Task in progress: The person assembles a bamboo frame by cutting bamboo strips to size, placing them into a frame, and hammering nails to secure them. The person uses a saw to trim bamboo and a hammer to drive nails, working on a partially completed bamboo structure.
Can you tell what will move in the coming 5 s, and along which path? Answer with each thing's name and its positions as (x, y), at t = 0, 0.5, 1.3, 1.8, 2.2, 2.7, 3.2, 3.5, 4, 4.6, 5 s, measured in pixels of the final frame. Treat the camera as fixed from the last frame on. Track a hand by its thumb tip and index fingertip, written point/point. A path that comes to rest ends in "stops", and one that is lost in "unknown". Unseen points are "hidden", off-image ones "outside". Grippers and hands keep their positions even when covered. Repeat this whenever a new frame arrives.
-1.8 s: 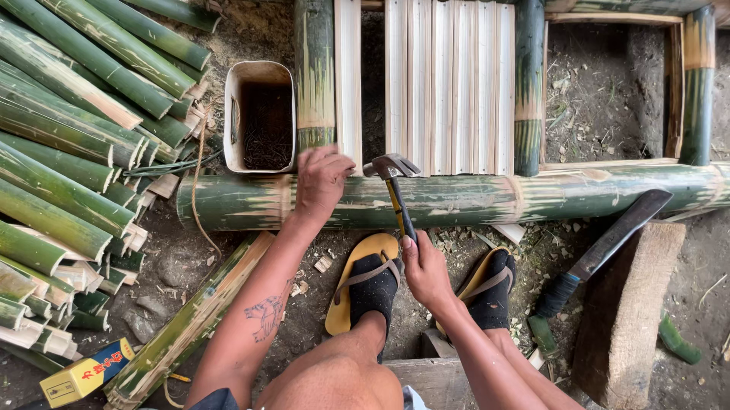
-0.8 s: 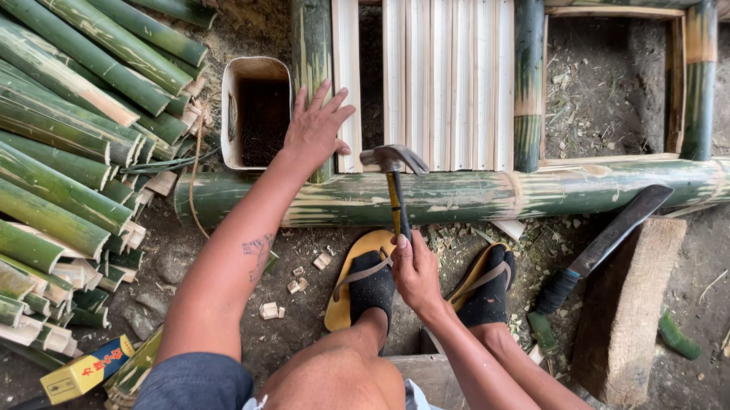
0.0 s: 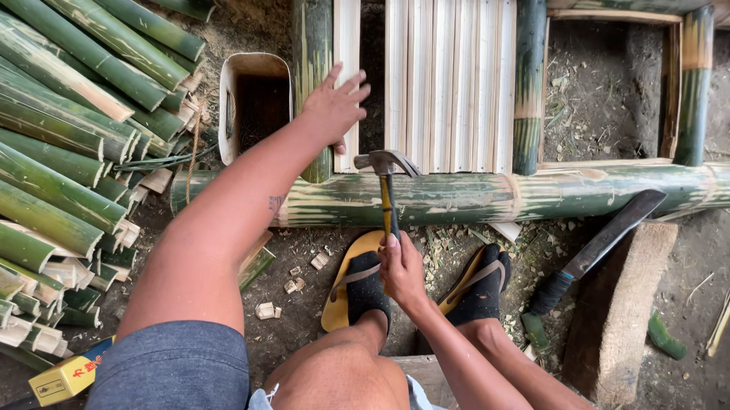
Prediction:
claw hammer with yellow and black handle: (388, 199) (400, 224) (380, 196) (384, 213) (362, 208) (363, 206) (381, 198) (375, 196) (371, 201) (348, 177) (312, 160)
left hand: (335, 157)/(360, 115) (336, 156)/(359, 118) (333, 152)/(359, 119) (335, 151)/(362, 117) (335, 153)/(362, 117) (334, 150)/(361, 117) (331, 154)/(356, 120) (328, 149)/(355, 117) (329, 150)/(353, 116) (256, 101)/(253, 92) (260, 130)/(262, 131)
right hand: (389, 237)/(381, 247) (391, 248)/(391, 244) (393, 239)/(403, 251) (397, 248)/(408, 250) (378, 260)/(391, 224) (378, 258)/(390, 223) (387, 237)/(387, 240) (379, 234)/(383, 234) (378, 240)/(385, 240) (351, 213)/(356, 226) (321, 200)/(324, 214)

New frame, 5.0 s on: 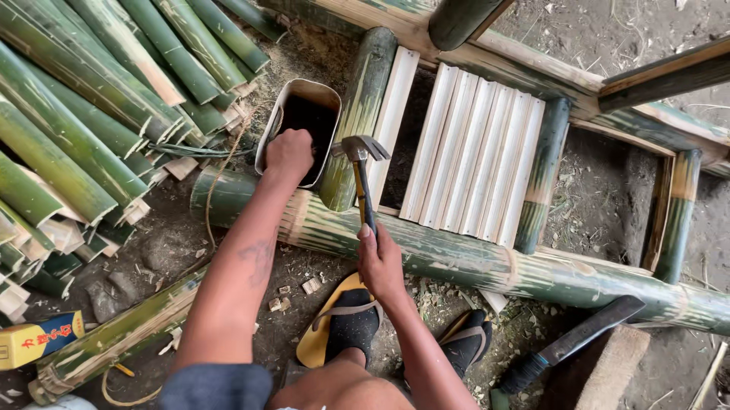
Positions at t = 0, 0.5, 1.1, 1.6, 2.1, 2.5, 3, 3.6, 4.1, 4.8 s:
claw hammer with yellow and black handle: (364, 189) (397, 191) (380, 187) (418, 171) (422, 162) (428, 160) (423, 144) (416, 147) (479, 175) (466, 200)
left hand: (308, 149)/(308, 150) (310, 161)/(308, 158) (322, 139)/(317, 138) (394, 121)/(394, 121) (394, 126)/(392, 131) (393, 126)/(392, 131) (399, 150)/(387, 88) (396, 150)/(385, 89) (396, 144)/(388, 96) (233, 108)/(224, 99)
right hand: (365, 227)/(360, 240) (394, 226)/(388, 241) (383, 222)/(377, 236) (416, 201)/(409, 219) (420, 196)/(414, 210) (422, 198)/(413, 208) (423, 193)/(418, 206) (418, 189)/(423, 204) (465, 212)/(470, 217) (287, 201)/(284, 185)

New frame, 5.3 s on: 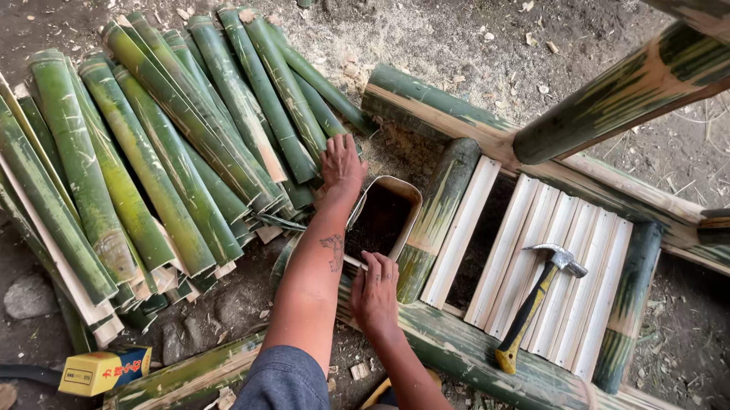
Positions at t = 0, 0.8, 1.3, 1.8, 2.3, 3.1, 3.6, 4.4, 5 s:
split bamboo slat with pale inner face: hidden hidden hidden (131, 144) (221, 126) (265, 119) (487, 326) (498, 280) (495, 269)
split bamboo slat with pale inner face: hidden hidden hidden (128, 132) (211, 142) (201, 156) stops
split bamboo slat with pale inner face: hidden hidden hidden (189, 139) (300, 107) stops
left hand: (365, 162)/(347, 134) (327, 182)/(298, 150) (276, 193)/(244, 172) (191, 230)/(181, 214) (254, 203)/(240, 193) (288, 154)/(281, 152) (428, 249)/(403, 254) (501, 250)/(497, 213) (461, 310)/(490, 294)
right hand: (361, 270)/(366, 250) (357, 265)/(362, 246) (357, 267)/(360, 251) (326, 285)/(327, 269) (289, 296)/(291, 282) (355, 274)/(359, 263) (493, 343)/(509, 328) (475, 347)/(487, 338) (451, 353)/(470, 335)

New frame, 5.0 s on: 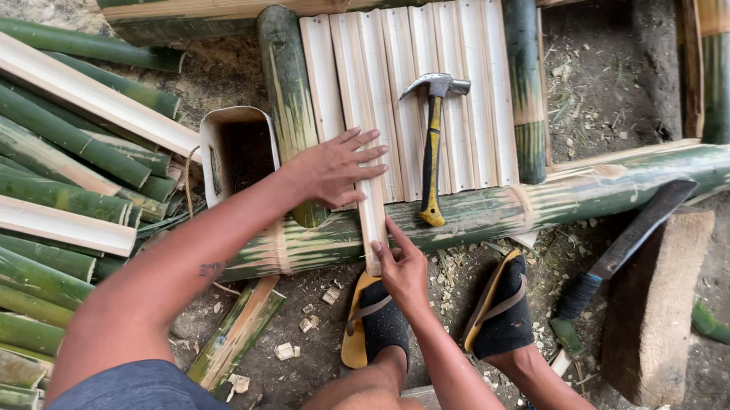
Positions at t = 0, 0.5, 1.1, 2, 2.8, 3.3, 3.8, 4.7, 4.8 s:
machete with dark wrapped handle: (627, 245) (627, 245) (624, 251) (656, 288) (637, 257) (682, 281) (667, 276) (634, 250) (614, 258)
split bamboo slat with pale inner face: (360, 142) (363, 129) (581, 194) outside (678, 293) (693, 302) (663, 301) (625, 273) (611, 281)
left hand: (366, 199)/(388, 165) (361, 204)/(386, 165) (592, 273)/(555, 213) (678, 253)/(615, 255) (657, 287)/(606, 285) (627, 296)/(627, 289) (609, 291)/(603, 286) (592, 276)/(589, 272) (589, 282)/(586, 276)
right hand: (375, 245)/(388, 216) (377, 240)/(390, 216) (707, 297)/(677, 272) (666, 328)/(675, 328) (639, 310)/(652, 315) (667, 314)/(678, 321) (660, 318)/(673, 327) (606, 298)/(613, 305) (604, 291)/(613, 299)

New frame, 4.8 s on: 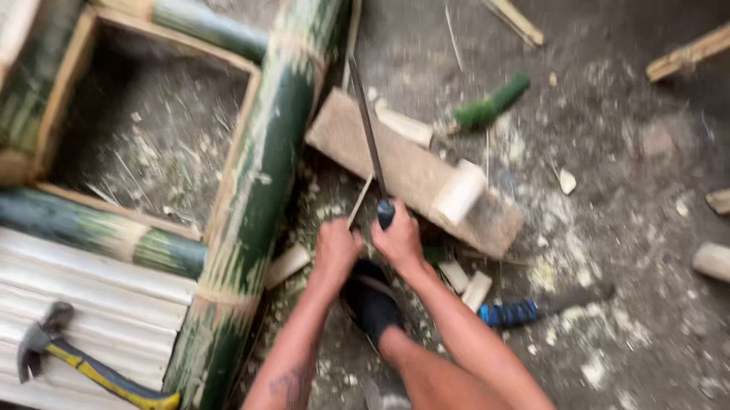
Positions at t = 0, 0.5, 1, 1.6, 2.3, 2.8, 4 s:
claw hammer with yellow and black handle: (91, 369) (91, 369) (91, 369) (91, 369) (91, 369) (91, 369) (71, 365)
machete with dark wrapped handle: (371, 142) (451, 131) (471, 115) (266, 141) (215, 170) stops
split bamboo slat with pale inner face: (356, 207) (330, 112) (365, 153) (184, 290) (136, 377) outside (66, 396)
wooden chopping block: (414, 173) (414, 173) (420, 150) (374, 124) stops
left hand: (358, 216)/(354, 212) (357, 137)/(387, 86) (359, 184)/(361, 118) (175, 243)/(173, 239) (72, 375)/(91, 358) (56, 395)/outside (70, 399)/(27, 401)
right hand: (377, 201)/(390, 192) (413, 196)/(424, 197) (433, 180)/(450, 186) (330, 210)/(326, 178) (161, 405)/(160, 365) outside/(77, 407) (133, 396)/(94, 383)

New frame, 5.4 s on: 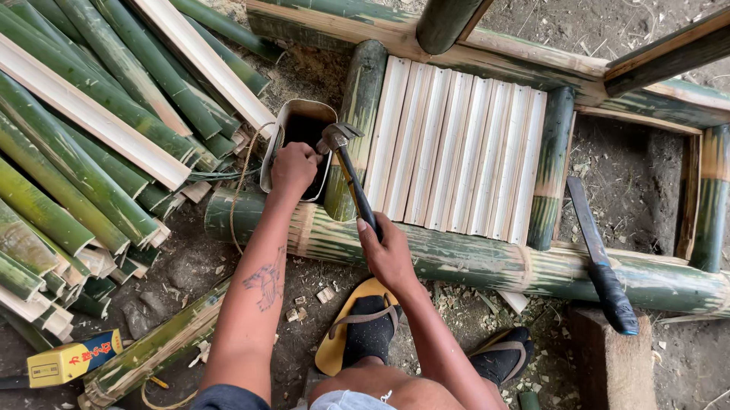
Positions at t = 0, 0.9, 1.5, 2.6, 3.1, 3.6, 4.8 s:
claw hammer with yellow and black handle: (355, 184) (473, 119) (450, 93) (471, 82) (462, 87) (449, 92) (410, 241)
left hand: (316, 158)/(311, 160) (414, 70)/(415, 59) (420, 61)/(419, 60) (423, 107)/(420, 83) (420, 110)/(417, 84) (420, 112)/(417, 85) (364, 194)/(361, 194)
right hand: (358, 223)/(359, 227) (464, 164)/(458, 171) (451, 119)/(450, 139) (462, 114)/(457, 130) (450, 122)/(448, 135) (447, 117)/(447, 135) (411, 277)/(414, 291)

